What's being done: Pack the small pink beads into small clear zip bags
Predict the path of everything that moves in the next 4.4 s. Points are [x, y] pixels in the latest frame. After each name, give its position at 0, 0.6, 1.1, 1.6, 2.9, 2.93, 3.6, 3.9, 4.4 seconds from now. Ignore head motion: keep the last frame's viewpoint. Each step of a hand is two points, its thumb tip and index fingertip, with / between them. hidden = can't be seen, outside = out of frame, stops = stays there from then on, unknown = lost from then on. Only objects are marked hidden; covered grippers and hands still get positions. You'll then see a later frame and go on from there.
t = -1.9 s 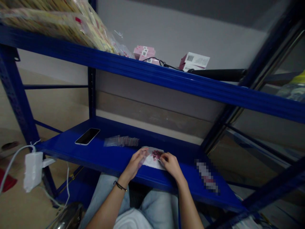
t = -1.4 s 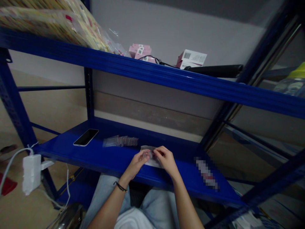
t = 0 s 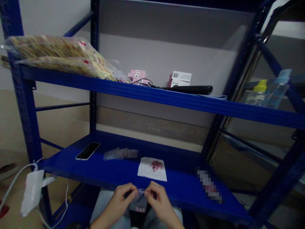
small clear zip bag: [140, 201] [141, 206] [141, 204] [145, 204] [180, 169] stops
small clear zip bag: hidden hidden hidden hidden hidden hidden hidden [125, 150] [144, 171]
left hand: [138, 191]/[137, 198] [141, 197]/[140, 203] [141, 198]/[139, 205] [142, 196]/[138, 205] [116, 162]/[116, 160] [116, 161]/[116, 159] [120, 155]/[119, 148] [129, 153]/[128, 145] [147, 180]/[148, 166]
right hand: [144, 193]/[146, 200] [141, 196]/[144, 204] [144, 200]/[143, 204] [148, 200]/[149, 204] [187, 168]/[185, 170] [187, 169]/[186, 171] [177, 173]/[176, 171] [163, 169]/[161, 170] [158, 169]/[156, 169]

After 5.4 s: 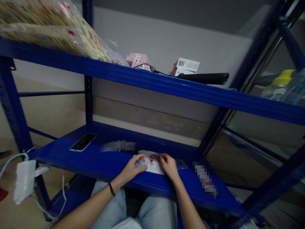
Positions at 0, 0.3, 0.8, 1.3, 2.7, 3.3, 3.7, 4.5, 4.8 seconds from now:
small clear zip bag: [141, 163] [140, 162] [137, 163] [142, 164] [138, 164] [135, 163] stops
left hand: [146, 168]/[146, 157] [144, 163]/[146, 155] [137, 157]/[143, 156] [146, 166]/[148, 158] [143, 163]/[146, 158] [136, 156]/[142, 155] [136, 157]/[142, 156] [136, 158]/[142, 156] [139, 159]/[144, 156]
right hand: [161, 156]/[158, 157] [160, 161]/[158, 162] [161, 160]/[159, 161] [152, 156]/[149, 157] [149, 157]/[146, 156] [151, 162]/[150, 162] [151, 164]/[149, 161] [152, 164]/[149, 161] [151, 160]/[149, 159]

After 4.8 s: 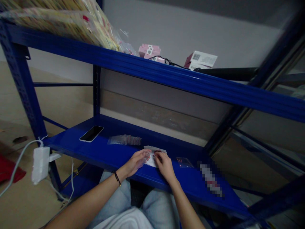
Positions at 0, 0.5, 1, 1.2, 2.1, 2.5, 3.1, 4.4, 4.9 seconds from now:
small clear zip bag: [142, 158] [144, 164] [145, 165] [145, 163] [140, 173] [142, 172] [181, 151] [186, 162] [186, 162]
small clear zip bag: hidden hidden hidden hidden hidden hidden hidden [125, 136] [147, 157]
left hand: [146, 154]/[150, 152] [144, 154]/[152, 159] [146, 158]/[146, 159] [145, 157]/[145, 161] [146, 163]/[143, 168] [146, 163]/[146, 167] [141, 157]/[147, 151] [129, 138]/[130, 130] [150, 164]/[151, 151]
right hand: [157, 156]/[155, 154] [153, 159]/[149, 160] [152, 158]/[152, 162] [153, 158]/[153, 162] [148, 165]/[148, 168] [147, 165]/[148, 168] [186, 151]/[184, 154] [171, 153]/[168, 152] [159, 158]/[157, 158]

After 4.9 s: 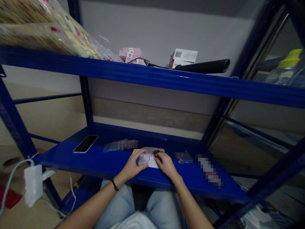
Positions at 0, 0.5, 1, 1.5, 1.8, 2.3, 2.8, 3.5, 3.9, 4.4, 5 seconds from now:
left hand: [147, 165]/[148, 153] [147, 165]/[147, 152] [146, 165]/[147, 152] [147, 166]/[147, 153] [148, 166]/[148, 154] [146, 166]/[147, 153] [147, 163]/[147, 155] [148, 171]/[151, 159] [147, 165]/[151, 161] [145, 162]/[148, 156] [136, 154]/[142, 150]
right hand: [157, 158]/[155, 158] [164, 154]/[162, 154] [161, 156]/[159, 157] [162, 155]/[160, 157] [163, 154]/[162, 156] [147, 156]/[145, 157] [146, 159]/[142, 159] [148, 165]/[144, 168] [145, 164]/[145, 166] [153, 155]/[149, 152] [159, 156]/[157, 158]

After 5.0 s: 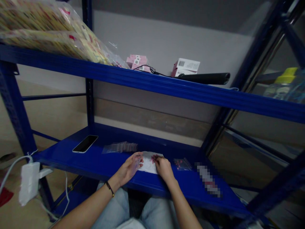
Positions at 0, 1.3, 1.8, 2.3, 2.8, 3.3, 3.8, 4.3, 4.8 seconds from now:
small clear zip bag: [137, 162] [138, 165] [140, 166] [138, 166] [138, 167] [138, 167] [139, 167] [141, 167] [142, 181]
left hand: [136, 158]/[141, 154] [137, 158]/[143, 156] [143, 163]/[147, 160] [140, 161]/[145, 158] [140, 161]/[145, 159] [139, 161]/[144, 159] [140, 164]/[146, 160] [143, 165]/[147, 161] [144, 166]/[146, 171]
right hand: [158, 161]/[156, 163] [159, 161]/[157, 162] [155, 156]/[153, 159] [158, 160]/[155, 162] [155, 162]/[152, 162] [157, 165]/[154, 167] [157, 164]/[155, 166] [153, 158]/[152, 159] [150, 172]/[148, 173]

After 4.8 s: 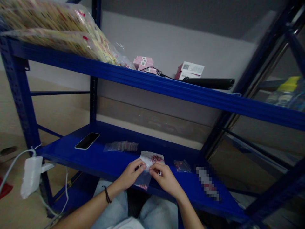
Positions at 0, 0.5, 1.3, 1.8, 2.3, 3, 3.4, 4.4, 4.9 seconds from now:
small clear zip bag: [143, 179] [144, 185] [142, 200] [146, 194] [165, 179] [183, 165] stops
small clear zip bag: hidden hidden hidden hidden hidden [118, 143] [134, 159] [138, 163] [140, 163]
left hand: [146, 165]/[147, 170] [143, 178]/[143, 181] [145, 187]/[144, 193] [144, 186]/[138, 192] [118, 147]/[120, 144] [122, 148]/[122, 140] [139, 160]/[142, 151] [142, 166]/[144, 157] [142, 168]/[145, 159]
right hand: [151, 171]/[149, 172] [151, 179]/[150, 186] [146, 185]/[147, 192] [149, 186]/[149, 193] unknown

